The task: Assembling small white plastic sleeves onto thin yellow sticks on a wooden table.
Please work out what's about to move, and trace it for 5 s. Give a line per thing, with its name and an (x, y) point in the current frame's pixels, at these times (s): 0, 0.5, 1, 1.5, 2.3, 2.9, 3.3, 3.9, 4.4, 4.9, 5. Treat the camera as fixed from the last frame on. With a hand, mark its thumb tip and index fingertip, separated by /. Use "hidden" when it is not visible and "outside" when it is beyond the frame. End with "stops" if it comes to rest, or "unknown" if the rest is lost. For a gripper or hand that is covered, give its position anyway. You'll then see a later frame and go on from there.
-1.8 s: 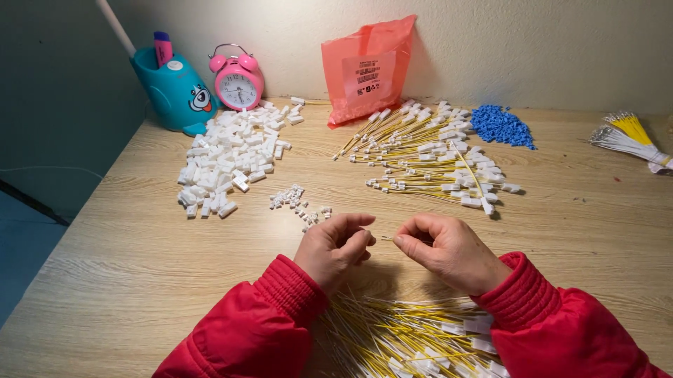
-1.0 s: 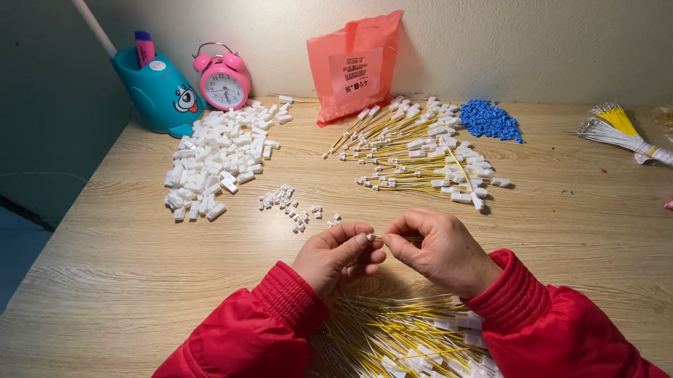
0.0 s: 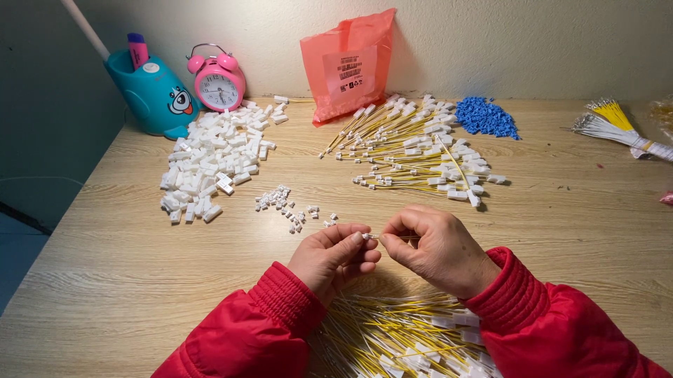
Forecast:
yellow and white wire pair with white plug: (406, 238) (407, 237) (407, 238) (406, 239) (404, 241) (391, 220) (403, 231) (404, 227) (381, 225) stops
yellow and white wire pair with white plug: hidden hidden hidden hidden hidden hidden hidden (442, 291) (431, 262) (401, 264) (408, 257)
small white plastic sleeve: (366, 236) (366, 236) (367, 237) (367, 237) (370, 239) (352, 213) hidden hidden hidden (354, 219) (354, 219)
left hand: (361, 236)/(366, 231) (361, 237)/(366, 233) (362, 239)/(366, 234) (361, 236)/(367, 233) (364, 239)/(367, 235) (348, 219)/(347, 204) (357, 240)/(358, 222) (356, 244)/(367, 221) (394, 252)/(392, 223) (391, 266)/(391, 265) (381, 268)/(381, 266)
right hand: (383, 237)/(385, 240) (386, 238)/(388, 244) (386, 239)/(386, 243) (387, 239)/(388, 244) (382, 239)/(384, 247) (415, 227)/(407, 222) (481, 285)/(474, 283) (487, 286)/(477, 280) (480, 255)/(467, 242) (434, 263)/(418, 234) (450, 255)/(437, 227)

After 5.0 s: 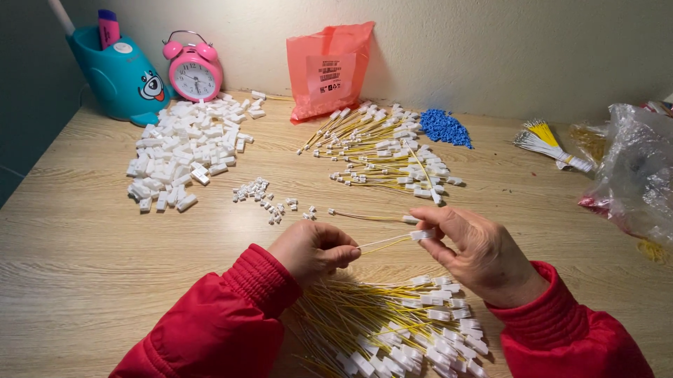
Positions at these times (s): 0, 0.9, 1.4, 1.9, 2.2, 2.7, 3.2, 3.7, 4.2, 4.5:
yellow and white wire pair with white plug: (384, 244) (349, 239) (353, 230) (350, 234) (348, 233) (349, 232) (350, 233) stops
left hand: (358, 255)/(357, 254) (341, 242)/(342, 239) (330, 226)/(335, 220) (338, 233)/(337, 234) (339, 232)/(339, 236) (338, 233)/(340, 232) (341, 231)/(341, 233) (303, 202)/(306, 203) (298, 215)/(297, 215) (311, 209)/(302, 210)
right hand: (421, 239)/(411, 214) (347, 241)/(348, 240) (362, 230)/(359, 232) (361, 237)/(358, 239) (355, 231)/(353, 233) (359, 230)/(357, 236) (357, 234)/(354, 237) (361, 233)/(359, 237) stops

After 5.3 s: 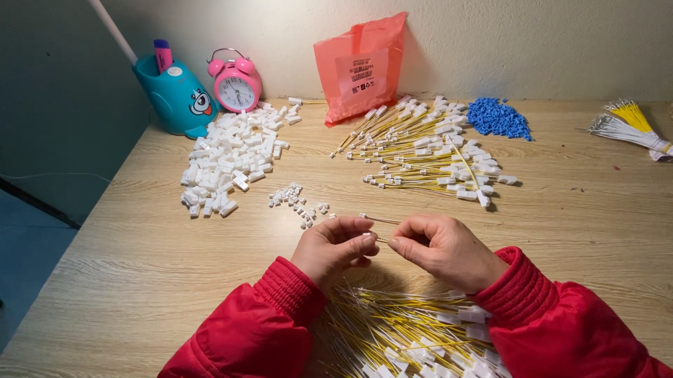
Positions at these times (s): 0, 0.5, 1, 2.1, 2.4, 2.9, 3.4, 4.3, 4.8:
yellow and white wire pair with white plug: (385, 240) (385, 241) (389, 241) (395, 244) (391, 245) (386, 238) (403, 232) (384, 233) (384, 233)
small white plastic sleeve: (367, 235) (373, 240) (376, 243) (380, 247) (381, 248) (377, 238) hidden hidden (365, 223)
left hand: (375, 241)/(370, 227) (373, 243)/(373, 233) (374, 246)/(374, 235) (377, 247)/(375, 234) (378, 248)/(376, 236) (377, 240)/(373, 227) (365, 238)/(371, 225) (381, 236)/(389, 229) (413, 280)/(408, 259)
right hand: (394, 246)/(392, 252) (392, 247)/(393, 255) (395, 250)/(394, 252) (395, 249)/(400, 254) (392, 248)/(394, 255) (391, 240)/(390, 246) (439, 248)/(434, 246) (474, 274)/(469, 268) (458, 271)/(452, 259)

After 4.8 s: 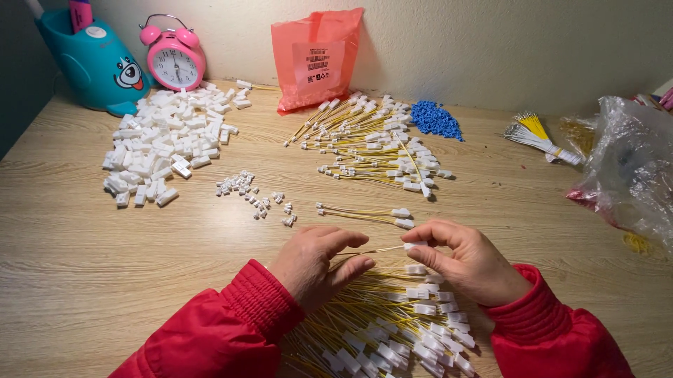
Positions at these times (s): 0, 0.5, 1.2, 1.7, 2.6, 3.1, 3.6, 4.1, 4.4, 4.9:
yellow and white wire pair with white plug: (376, 250) (368, 236) (359, 217) (343, 223) stops
left hand: (372, 262)/(366, 244) (335, 239)/(335, 240) (327, 219)/(329, 223) (334, 224)/(336, 224) (336, 227)/(332, 225) (334, 226)/(332, 225) (332, 223)/(331, 225) (329, 222)/(332, 224) (334, 225)/(332, 227) (332, 225)/(334, 230)
right hand: (410, 253)/(404, 243) (404, 229)/(398, 234) (396, 205)/(388, 204) (347, 224)/(341, 226) (348, 225)/(346, 230) (346, 225)/(343, 225) (346, 224)/(345, 228) (350, 224)/(348, 227) (349, 226)/(346, 228) (344, 224)/(342, 225)

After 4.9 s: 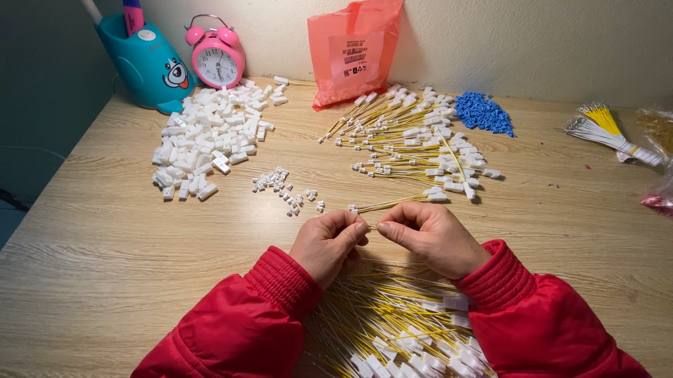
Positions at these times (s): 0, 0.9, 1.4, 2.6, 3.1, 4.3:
left hand: (365, 226)/(368, 231) (303, 196)/(307, 189) (329, 216)/(324, 218) (366, 223)/(372, 220) (368, 226)/(373, 224) (372, 223)/(373, 222)

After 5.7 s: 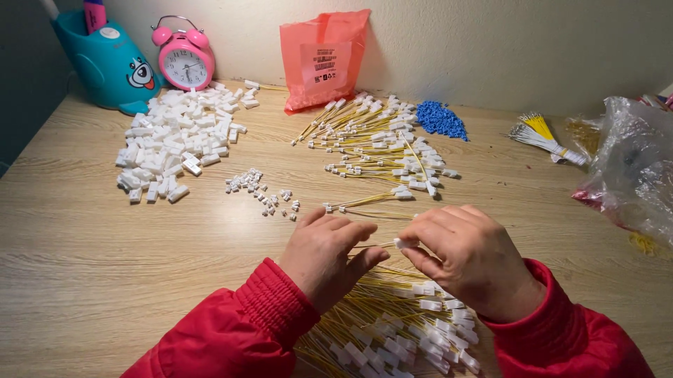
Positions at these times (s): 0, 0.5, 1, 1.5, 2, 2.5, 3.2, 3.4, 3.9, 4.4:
yellow and white wire pair with white plug: (374, 247) (381, 236) (345, 230) (352, 226) stops
left hand: (387, 252)/(373, 237) (339, 236)/(339, 242) (338, 230)/(340, 231) (329, 219)/(335, 213) (343, 228)/(342, 221) (341, 226)/(342, 225) (343, 230)/(342, 226) (344, 228)/(345, 227) (340, 225)/(342, 227) (341, 224)/(344, 224)
right hand: (400, 245)/(408, 243) (427, 244)/(427, 240) (342, 235)/(339, 232) (359, 228)/(355, 232) (355, 233)/(353, 234) (354, 228)/(351, 227) (359, 224)/(355, 225) (357, 226)/(355, 230) stops

